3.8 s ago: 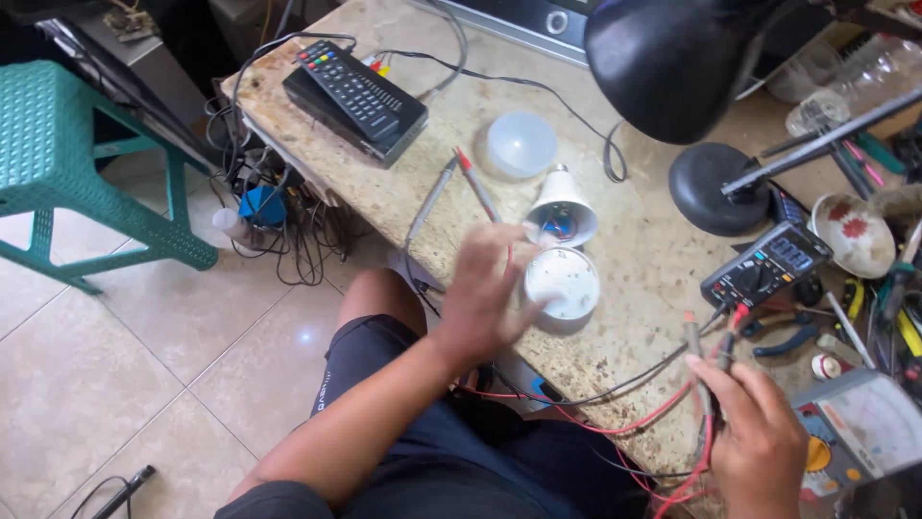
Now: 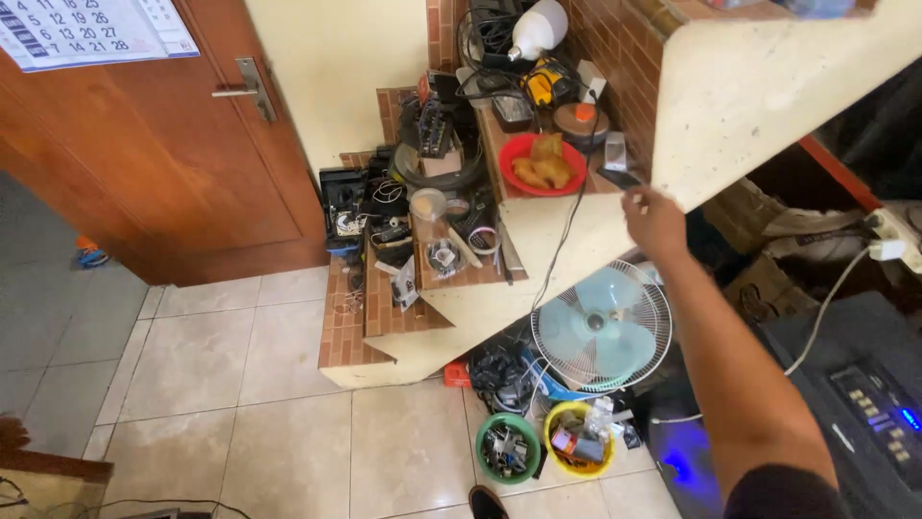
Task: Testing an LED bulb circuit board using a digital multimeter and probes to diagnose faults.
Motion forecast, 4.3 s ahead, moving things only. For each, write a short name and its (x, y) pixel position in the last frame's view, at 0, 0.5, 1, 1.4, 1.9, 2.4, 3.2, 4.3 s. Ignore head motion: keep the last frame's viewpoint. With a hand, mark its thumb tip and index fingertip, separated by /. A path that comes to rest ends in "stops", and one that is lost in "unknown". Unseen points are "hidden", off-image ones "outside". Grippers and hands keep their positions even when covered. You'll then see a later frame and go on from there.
white LED tester box: (591, 79) (591, 79) (591, 79) (591, 79) (596, 83) (612, 77) (421, 266) hidden
black power cord: (565, 238) (565, 238) (565, 238) (565, 238) (578, 274) (605, 230) (479, 344) outside
right hand: (621, 204)/(624, 202) (543, 157)/(540, 126) (543, 298)/(486, 289) (530, 255)/(503, 262) (607, 107)/(617, 110) (630, 107)/(634, 118) (481, 320)/(468, 310) (588, 364)/(604, 376)

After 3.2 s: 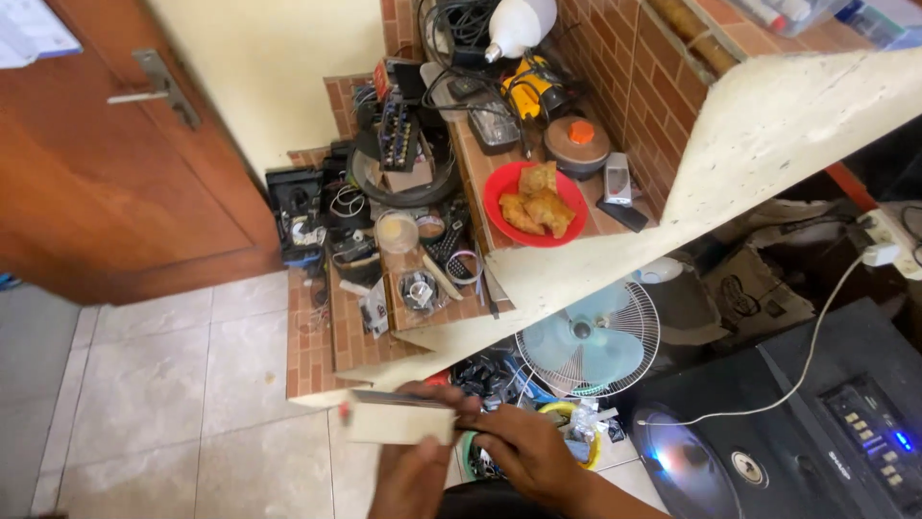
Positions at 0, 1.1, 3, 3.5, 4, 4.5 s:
white LED tester box: (401, 418) hidden outside outside outside outside
black power cord: (473, 425) outside outside outside outside outside
left hand: (434, 437)/(433, 393) outside outside outside outside outside
right hand: (480, 439)/(462, 420) (594, 427)/(608, 427) unknown

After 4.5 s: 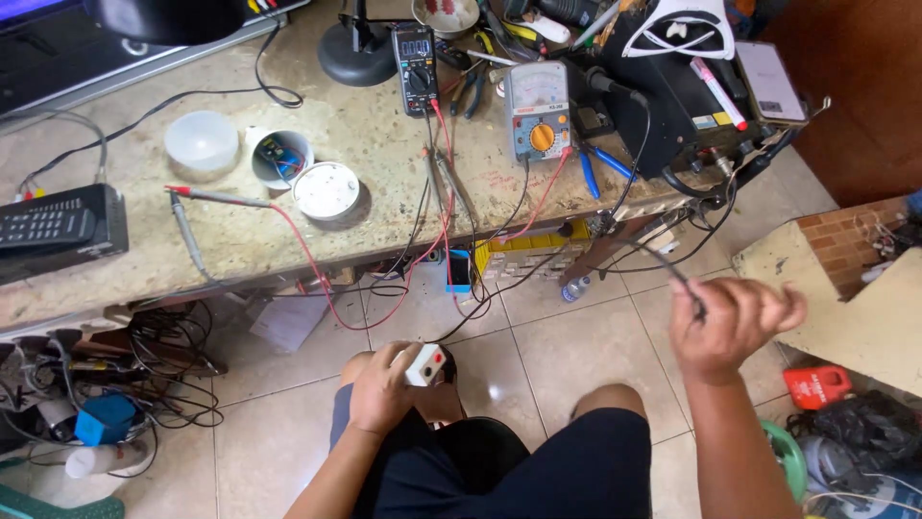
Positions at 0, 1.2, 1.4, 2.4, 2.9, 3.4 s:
white LED tester box: (425, 365) (302, 444) (299, 439) (365, 395) (365, 403) (381, 400)
black test lead with probe: (497, 231) (507, 224) (524, 225) (443, 280) (416, 311) (413, 319)
black power cord: (605, 242) (535, 285) (538, 290) (542, 284) (457, 401) (468, 417)
left hand: (412, 375)/(420, 345) (330, 441)/(315, 433) (324, 435)/(312, 427) (390, 399)/(370, 358) (380, 416)/(352, 367) (390, 414)/(368, 363)
right hand: (673, 285)/(693, 285) (531, 149)/(518, 153) (539, 144)/(534, 137) (466, 256)/(461, 249) (377, 396)/(372, 398) (381, 409)/(381, 416)

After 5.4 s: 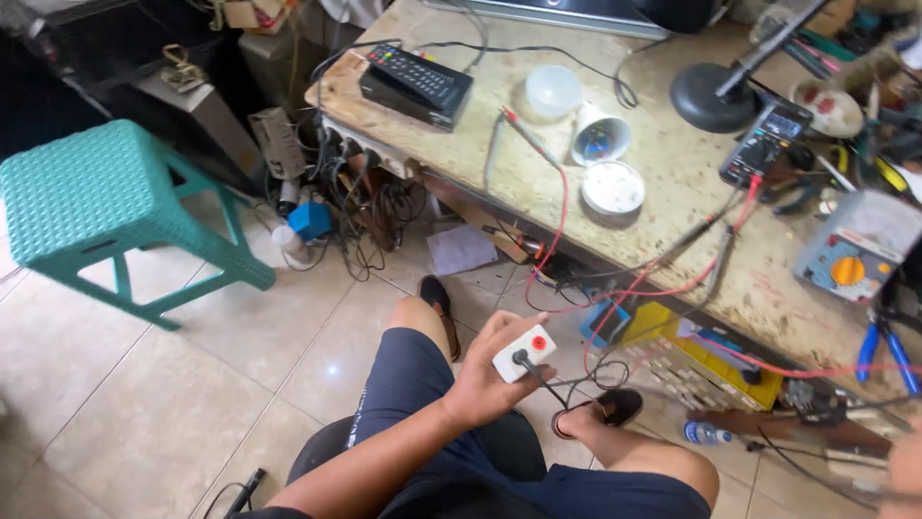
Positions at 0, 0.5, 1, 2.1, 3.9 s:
white LED tester box: (523, 353) (540, 379) (530, 380) (558, 363) (540, 356)
black test lead with probe: (569, 392) (584, 425) (573, 425) (609, 425) (573, 412)
red test lead with probe: hidden (643, 384) (619, 378) (658, 407) (545, 517)
black power cord: hidden (692, 503) (644, 491) outside hidden
left hand: (552, 372)/(546, 314) (571, 385)/(581, 339) (555, 383)/(571, 343) (588, 383)/(609, 327) (535, 415)/(526, 348)

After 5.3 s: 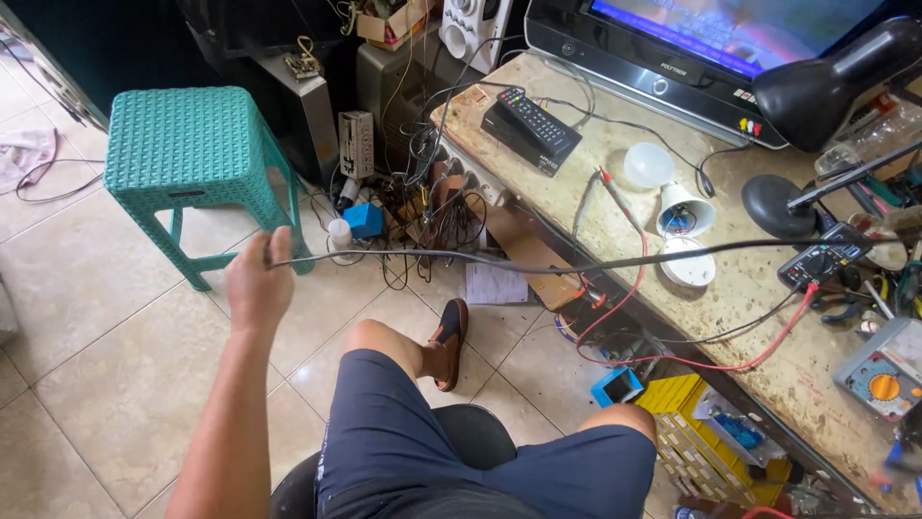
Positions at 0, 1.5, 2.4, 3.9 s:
black test lead with probe: hidden (515, 180) (548, 316) (532, 208)
red test lead with probe: (764, 512) (536, 174) (555, 290) (546, 295)
black power cord: (547, 270) (299, 191) (540, 316) (503, 379)
left hand: (288, 233)/(293, 248) (277, 263)/(318, 254) (470, 234)/(484, 281) (501, 245)/(507, 259)
right hand: (838, 284)/(815, 289) (561, 145)/(571, 168) (609, 393)/(597, 401) (588, 366)/(587, 347)

